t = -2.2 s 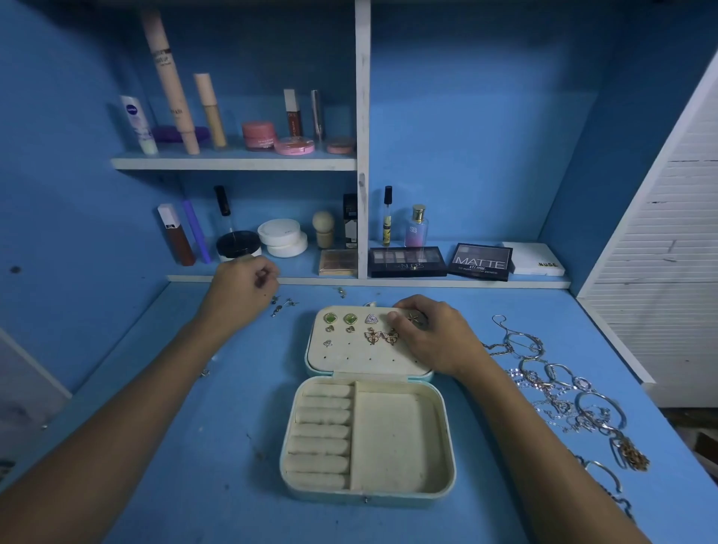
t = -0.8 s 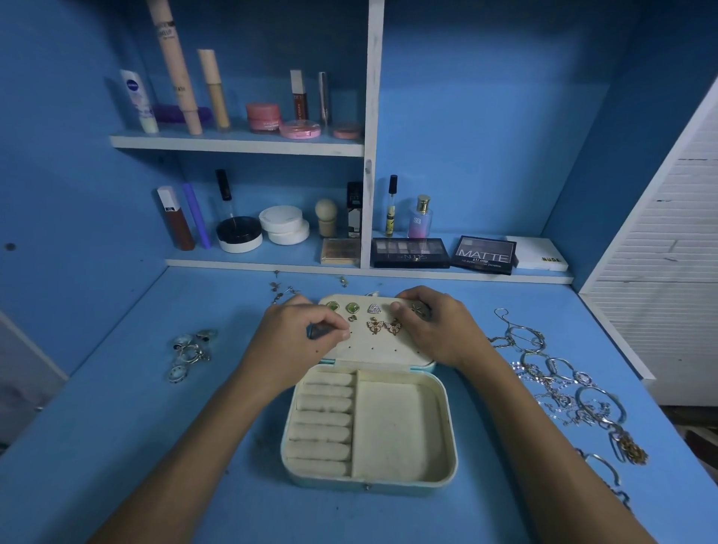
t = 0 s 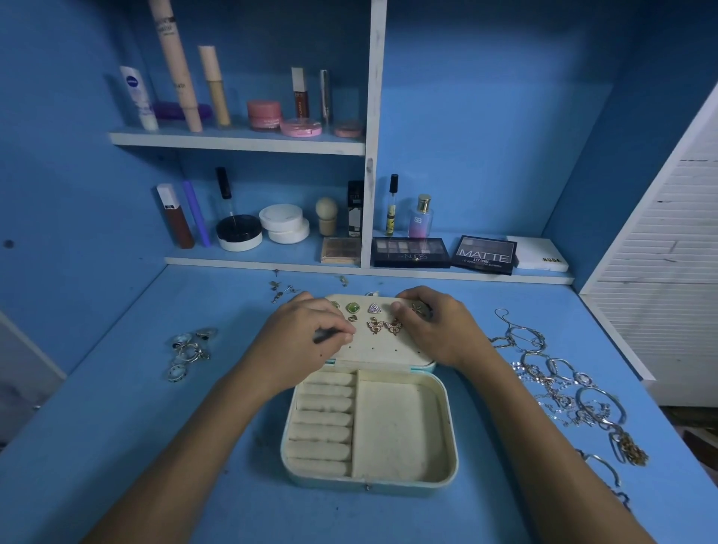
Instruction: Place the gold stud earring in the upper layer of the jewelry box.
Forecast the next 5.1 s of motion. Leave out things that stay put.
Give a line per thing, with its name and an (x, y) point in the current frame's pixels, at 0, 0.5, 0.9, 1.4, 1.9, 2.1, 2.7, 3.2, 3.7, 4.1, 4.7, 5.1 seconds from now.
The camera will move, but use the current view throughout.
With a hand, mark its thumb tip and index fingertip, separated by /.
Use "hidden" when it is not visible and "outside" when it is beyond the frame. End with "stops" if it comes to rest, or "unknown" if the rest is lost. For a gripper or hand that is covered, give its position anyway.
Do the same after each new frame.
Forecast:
cream hinged earring panel of the jewelry box: (372, 333) (375, 332) (375, 322) (373, 322) (363, 346) (362, 369) (362, 400) (371, 398) stops
left hand: (350, 335)/(356, 331) (361, 341)/(359, 329) (364, 334)/(353, 309) (376, 354)/(355, 316) (357, 372)/(300, 327) (326, 366)/(320, 343) (329, 418)/(306, 357) stops
right hand: (393, 302)/(397, 300) (395, 301)/(398, 298) (401, 290)/(402, 286) (406, 290)/(405, 279) (425, 331)/(408, 332) (417, 355)/(406, 375) (396, 396)/(399, 430) (380, 286)/(385, 302) (358, 280)/(348, 283) (356, 280)/(346, 282) (357, 273)/(357, 272) (349, 274)/(355, 277)

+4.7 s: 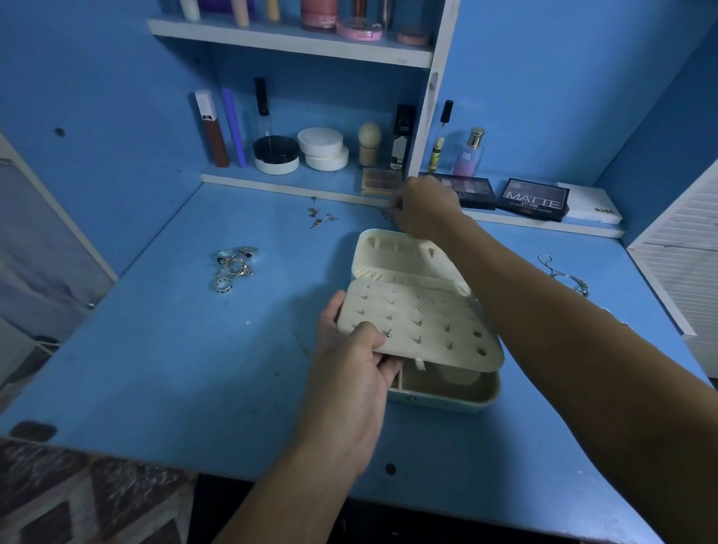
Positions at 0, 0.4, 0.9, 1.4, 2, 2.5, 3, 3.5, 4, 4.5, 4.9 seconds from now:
tiny earring back: hidden hidden (392, 201) (393, 217) (399, 269) (393, 291) (392, 297) (390, 301) (389, 302) hidden hidden
left hand: (378, 336)/(353, 283) (378, 335)/(353, 282) (378, 337)/(355, 281) (379, 336)/(355, 281) (379, 334)/(355, 281) (378, 334)/(355, 281) (379, 334)/(356, 282) (379, 334)/(356, 281) (379, 334)/(358, 280) (378, 335)/(360, 281) (380, 335)/(368, 283)
right hand: (398, 208)/(397, 207) (391, 208)/(396, 211) (406, 202)/(396, 204) (407, 219)/(396, 217) (407, 267)/(405, 273) (402, 288)/(394, 292) (398, 295)/(392, 298) (396, 297)/(388, 301) (396, 299)/(388, 301) (395, 297)/(390, 304) (399, 292)/(396, 302)

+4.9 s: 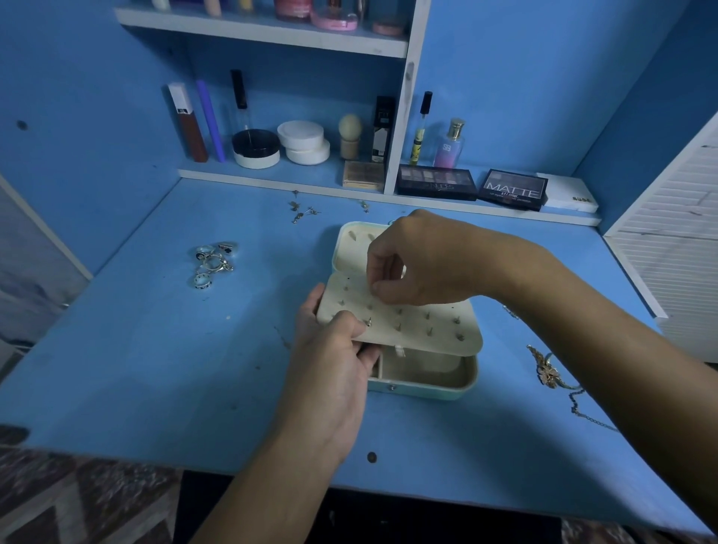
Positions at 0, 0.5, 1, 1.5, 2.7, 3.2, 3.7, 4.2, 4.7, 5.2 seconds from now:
cream hinged earring panel of the jewelry box: (399, 314) (400, 315) (404, 297) (408, 253) (399, 253) (396, 255) stops
small metal stud earring: hidden hidden hidden hidden hidden hidden (295, 207) (297, 207) (298, 198) (337, 187)
left hand: (360, 325)/(348, 274) (361, 328)/(366, 278) (361, 287)/(354, 265) (357, 248)/(355, 232) (346, 250)/(344, 238) (328, 228)/(336, 233) (284, 199)/(295, 195) (285, 205)/(303, 202) (284, 196)/(293, 200) (325, 187)/(334, 187)
right hand: (378, 282)/(375, 293) (374, 287)/(372, 298) (400, 261)/(394, 264) (444, 215)/(443, 228) (404, 227)/(414, 223) (401, 237)/(414, 225) stops

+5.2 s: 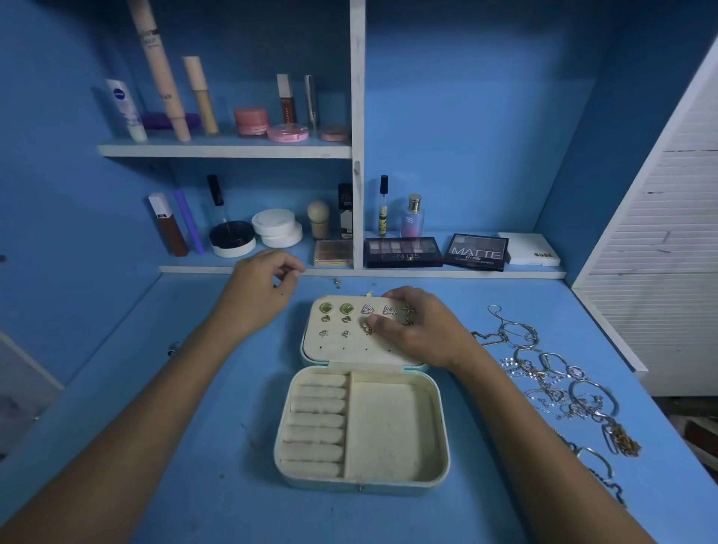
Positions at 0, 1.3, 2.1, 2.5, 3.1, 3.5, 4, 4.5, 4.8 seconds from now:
cream hinged earring panel of the jewelry box: (365, 333) (365, 337) (367, 337) (368, 338) (368, 329) (367, 322) (365, 321) (361, 346) (360, 375)
small gold stud earring: (344, 333) hidden hidden hidden hidden hidden hidden (337, 352) hidden
small metal stud earring: (302, 273) (357, 328) (363, 337) (365, 334) hidden hidden hidden hidden hidden
left hand: (292, 273)/(301, 272) (356, 329)/(352, 327) (361, 329)/(357, 323) (363, 329)/(357, 322) (364, 337)/(367, 331) (367, 340)/(367, 330) (373, 354)/(364, 324) (354, 376)/(320, 325) (341, 386)/(333, 351)
right hand: (367, 316)/(382, 297) (364, 320)/(380, 299) (368, 320)/(382, 299) (367, 320)/(381, 299) (367, 319)/(382, 293) (370, 315)/(387, 282) (374, 308)/(389, 279) (393, 329)/(387, 320) (398, 364)/(387, 381)

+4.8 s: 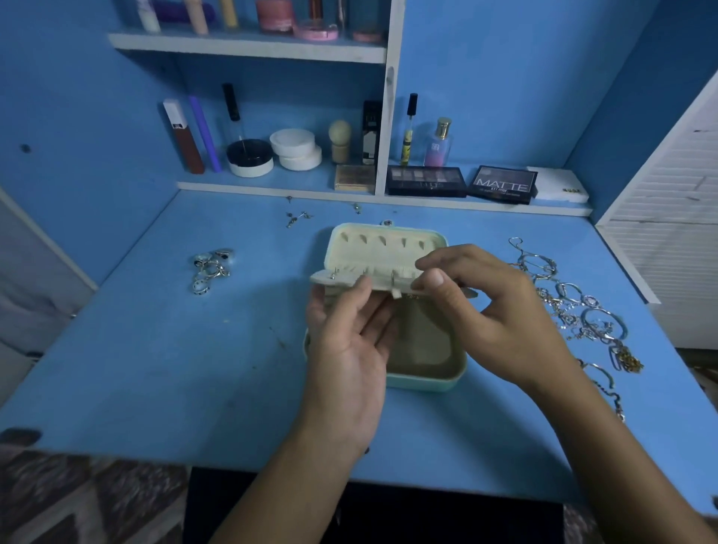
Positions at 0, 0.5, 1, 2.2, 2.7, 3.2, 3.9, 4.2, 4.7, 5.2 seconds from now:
cream hinged earring panel of the jewelry box: (389, 282) (386, 304) stops
tiny earring back: hidden hidden hidden hidden (372, 196) (382, 220) (389, 280) (388, 284) (387, 284) (386, 290)
left hand: (374, 286)/(361, 262) (360, 312)/(325, 265) (362, 310)/(334, 267) stops
right hand: (429, 270)/(415, 289) (422, 290)/(409, 319) (404, 213)/(406, 236) (361, 202)/(360, 203) (388, 197)/(384, 203) (397, 219)/(388, 221) (397, 278)/(391, 281) (395, 281)/(388, 285) (393, 279)/(386, 285) (390, 287)/(382, 290)

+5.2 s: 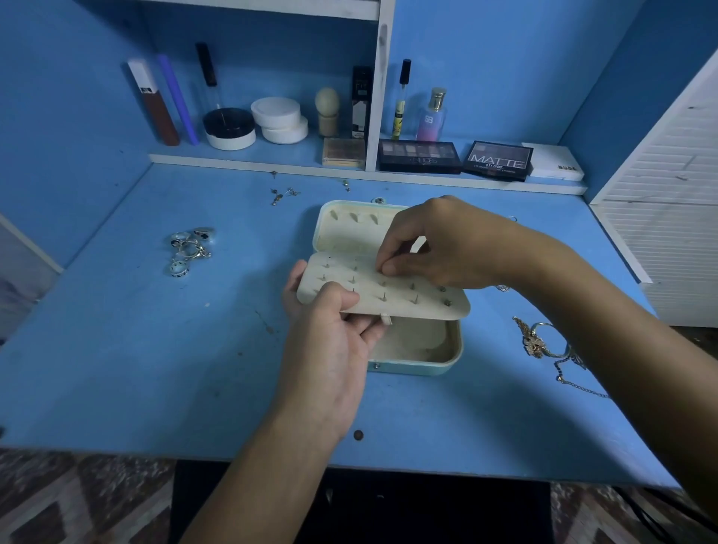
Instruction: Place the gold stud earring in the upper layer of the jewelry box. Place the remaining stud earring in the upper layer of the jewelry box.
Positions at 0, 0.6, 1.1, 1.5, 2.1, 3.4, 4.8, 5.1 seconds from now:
cream hinged earring panel of the jewelry box: (383, 286) (384, 285) (384, 283) (388, 254) (387, 219) (381, 233) stops
left hand: (354, 293)/(324, 246) (355, 295)/(325, 247) (356, 292)/(326, 244) (347, 234)/(349, 231) (335, 217)/(328, 203) (324, 213)/(322, 202) (335, 226)/(338, 200) (334, 227)/(337, 200)
right hand: (384, 267)/(376, 271) (383, 266)/(380, 273) (384, 266)/(378, 268) (412, 217)/(411, 233) (426, 176)/(427, 186) (401, 202)/(403, 203) (314, 166)/(309, 166) (290, 183)/(284, 182)

